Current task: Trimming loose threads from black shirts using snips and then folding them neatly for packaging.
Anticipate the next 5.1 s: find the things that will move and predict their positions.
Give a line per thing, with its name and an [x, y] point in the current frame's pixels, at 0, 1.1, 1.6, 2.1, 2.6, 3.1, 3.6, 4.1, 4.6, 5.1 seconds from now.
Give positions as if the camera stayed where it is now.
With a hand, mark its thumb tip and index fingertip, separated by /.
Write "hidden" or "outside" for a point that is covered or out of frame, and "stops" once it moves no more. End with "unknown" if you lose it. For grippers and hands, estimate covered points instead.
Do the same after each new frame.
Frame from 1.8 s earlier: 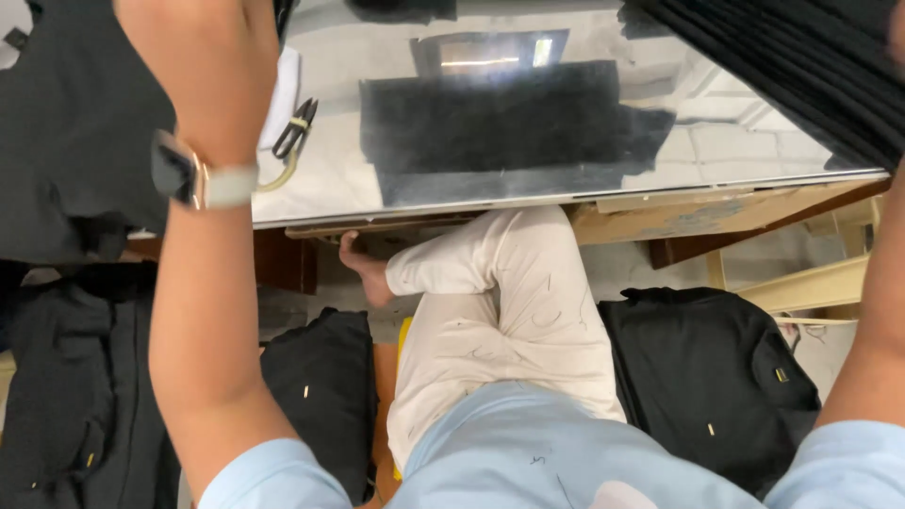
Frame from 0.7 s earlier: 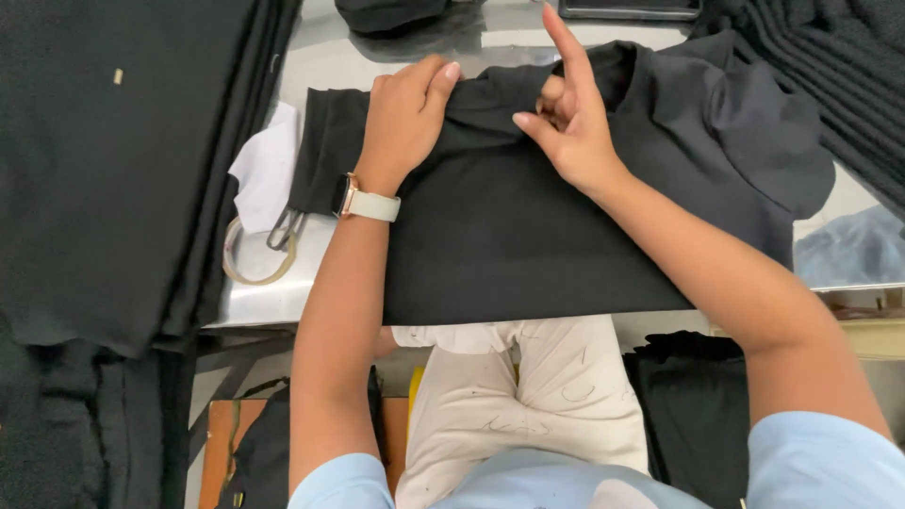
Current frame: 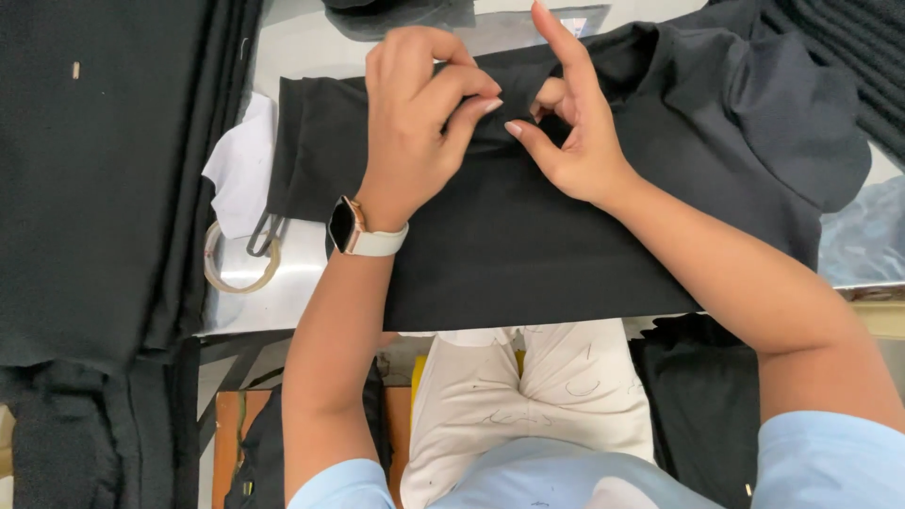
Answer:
black T-shirt: [580, 198] [572, 203] [566, 196] [597, 204] [613, 208] [615, 211] [599, 209] [576, 201] [576, 203] [544, 191]
thread snips: [263, 235] [263, 235] [267, 256] [252, 151] [491, 145] [493, 150] [436, 147] [382, 120] [282, 134] [315, 33]
left hand: [487, 81]/[489, 92] [501, 103]/[506, 90] [291, 191]/[249, 181] [254, 151]/[233, 113] [483, 132]/[463, 106] [489, 143]/[453, 111] [449, 136]/[427, 109] [400, 116]/[378, 115] [323, 100]/[314, 112] [333, 32]/[325, 21]
right hand: [510, 116]/[544, 20] [505, 132]/[524, 33] [511, 127]/[544, 33] [501, 143]/[533, 29] [503, 159]/[527, 39] [502, 165]/[526, 42] [503, 169]/[515, 54] [524, 141]/[522, 70] [539, 128]/[535, 54] [635, 50]/outside

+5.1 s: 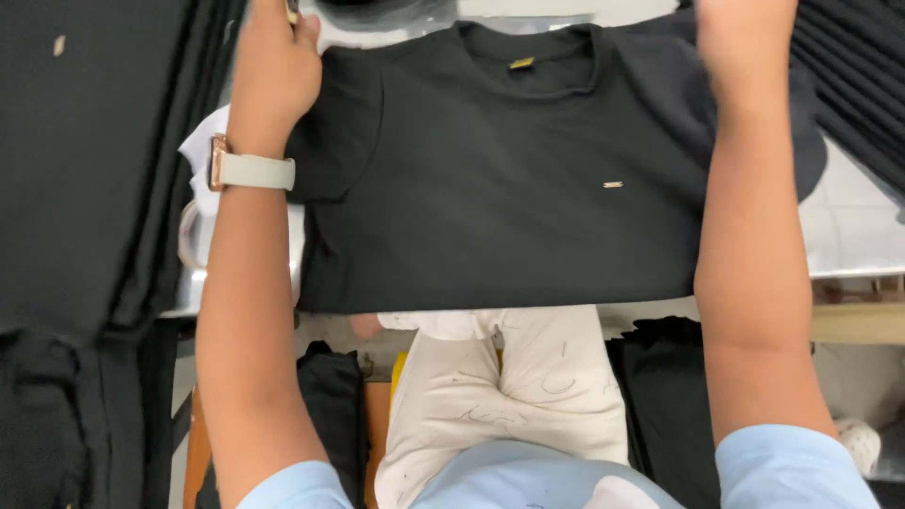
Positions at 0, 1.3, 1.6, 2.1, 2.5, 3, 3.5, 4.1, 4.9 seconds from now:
black T-shirt: [516, 177] [534, 170] stops
thread snips: [293, 11] [419, 3] [533, 33] [517, 24] [524, 27] outside [514, 41] [520, 47] [492, 32]
left hand: [314, 16]/[306, 6] [442, 31]/[426, 11] [535, 66]/[549, 22] [539, 69]/[530, 42] [552, 51]/[549, 53] outside [528, 62]/[531, 34] [528, 75]/[530, 52] [525, 58]/[503, 55]
right hand: [600, 41]/outside [638, 5]/outside [611, 35]/[578, 34] [557, 71]/[563, 47] [550, 74]/[562, 60] [560, 70]/[563, 54] [566, 44]/[584, 61] [565, 44]/[552, 38] [551, 60]/[557, 51]

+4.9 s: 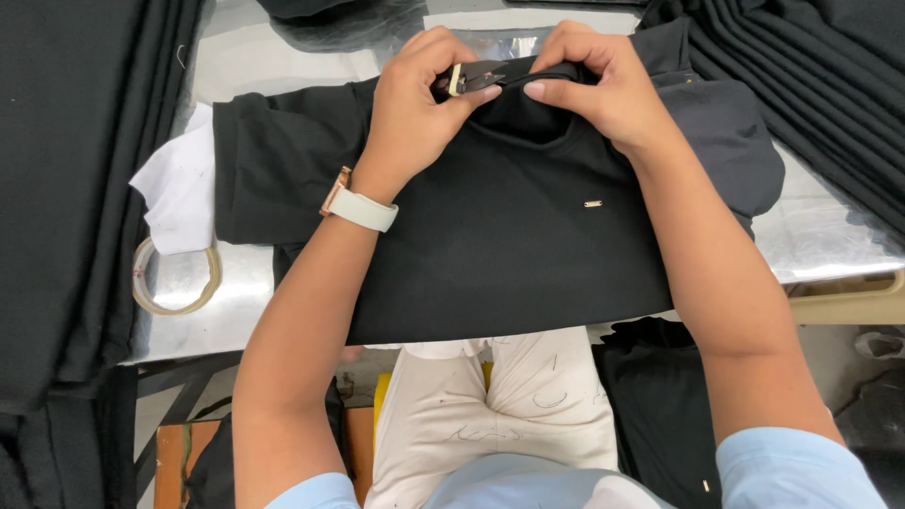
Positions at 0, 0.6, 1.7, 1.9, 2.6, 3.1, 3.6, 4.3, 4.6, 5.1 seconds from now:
thread snips: [468, 78] [461, 65] [469, 76] [476, 84] [484, 90] [474, 76] [492, 79] [483, 106] [457, 59] [466, 95]
left hand: [498, 89]/[476, 87] [494, 73]/[472, 71] [489, 86]/[471, 72] [492, 94]/[480, 77] [498, 94]/[487, 81] [502, 87]/[496, 71] [477, 89]/[487, 80] [493, 118]/[483, 103] [482, 79]/[464, 70] [496, 119]/[482, 107]
right hand: [523, 90]/[529, 81] [506, 102]/[511, 93] [511, 104]/[508, 94] [510, 110]/[505, 99] [507, 119]/[507, 113] [508, 118]/[509, 114] [504, 135]/[534, 128] [505, 142]/[499, 134] [512, 135]/[509, 122] [516, 119]/[529, 118]

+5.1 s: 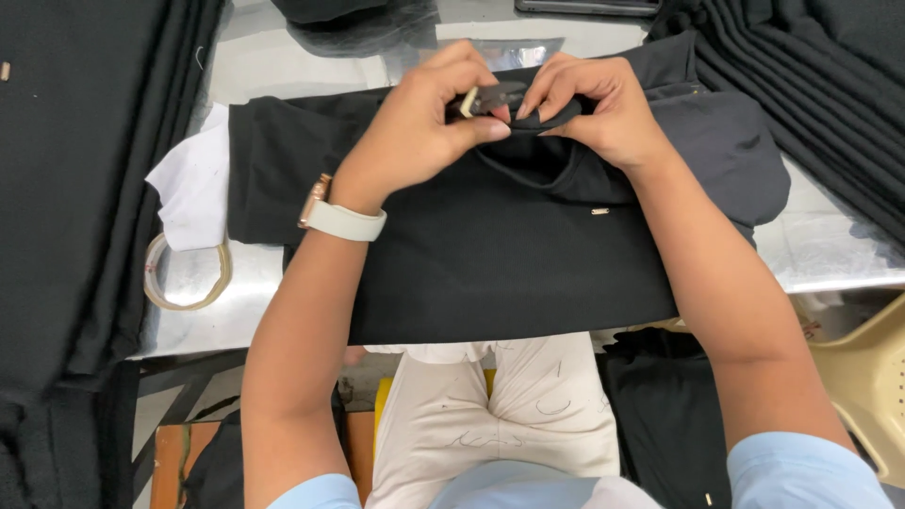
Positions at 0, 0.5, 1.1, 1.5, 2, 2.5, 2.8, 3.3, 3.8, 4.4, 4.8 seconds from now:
thread snips: [481, 100] [486, 94] [484, 84] [505, 94] [501, 90] [477, 97] [482, 98] [485, 92] [457, 51] [463, 67] [460, 66]
left hand: [509, 124]/[496, 112] [513, 122]/[485, 92] [504, 103]/[485, 88] [496, 100]/[503, 84] [504, 103]/[501, 88] [491, 117]/[492, 86] [495, 110]/[488, 93] [504, 99]/[475, 88] [471, 68]/[452, 54] [505, 80]/[470, 78] [505, 81]/[470, 77]
right hand: [527, 125]/[541, 124] [527, 109]/[530, 75] [515, 99]/[522, 104] [515, 111]/[516, 106] [516, 118]/[512, 110] [518, 118]/[521, 121] [517, 119]/[522, 123] [517, 117]/[520, 110] [589, 97]/[581, 71] [604, 103]/[582, 67] [600, 107]/[573, 80]

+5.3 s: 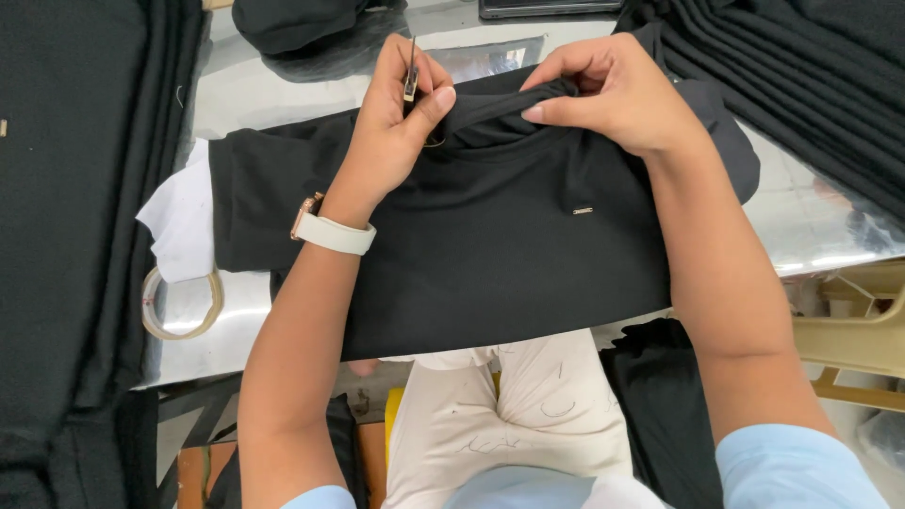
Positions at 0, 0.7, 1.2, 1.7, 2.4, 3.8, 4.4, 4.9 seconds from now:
thread snips: [410, 81] [449, 107] [482, 122] [453, 114] [476, 123] [485, 131] [458, 105] [478, 109]
left hand: [451, 85]/[421, 91] [489, 109]/[483, 109] [495, 125]/[490, 121] [481, 125]/[444, 108] [501, 130]/[462, 116] [444, 113]/[466, 111] [479, 113]/[466, 98] [487, 112]/[471, 102]
right hand: [524, 118]/[520, 99] [517, 88]/[523, 104] [529, 110]/[519, 122] [530, 97]/[515, 115] [526, 105]/[512, 112] [497, 129]/[514, 133] [504, 120]/[512, 120] [501, 124]/[508, 123]

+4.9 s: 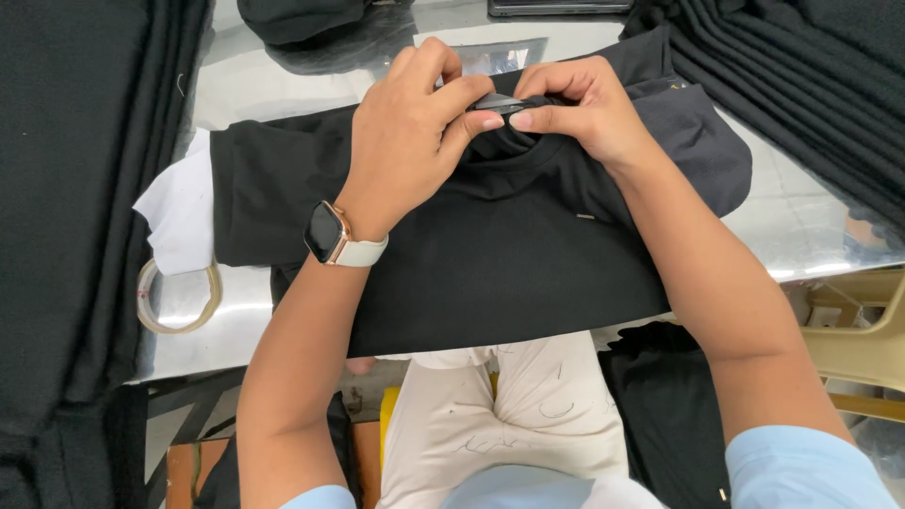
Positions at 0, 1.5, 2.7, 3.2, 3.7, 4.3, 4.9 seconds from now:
thread snips: [491, 105] [428, 73] [414, 102] [414, 99] [403, 102] [400, 98] [406, 101]
left hand: [501, 107]/[483, 97] [431, 95]/[415, 78] [448, 100]/[427, 88] [446, 99]/[430, 88] [442, 96]/[430, 91] stops
right hand: [512, 121]/[518, 121] [477, 105]/[484, 82] [487, 96]/[488, 99] [485, 112]/[484, 130] [494, 118]/[503, 127] [493, 120]/[488, 135] [496, 111]/[490, 127]

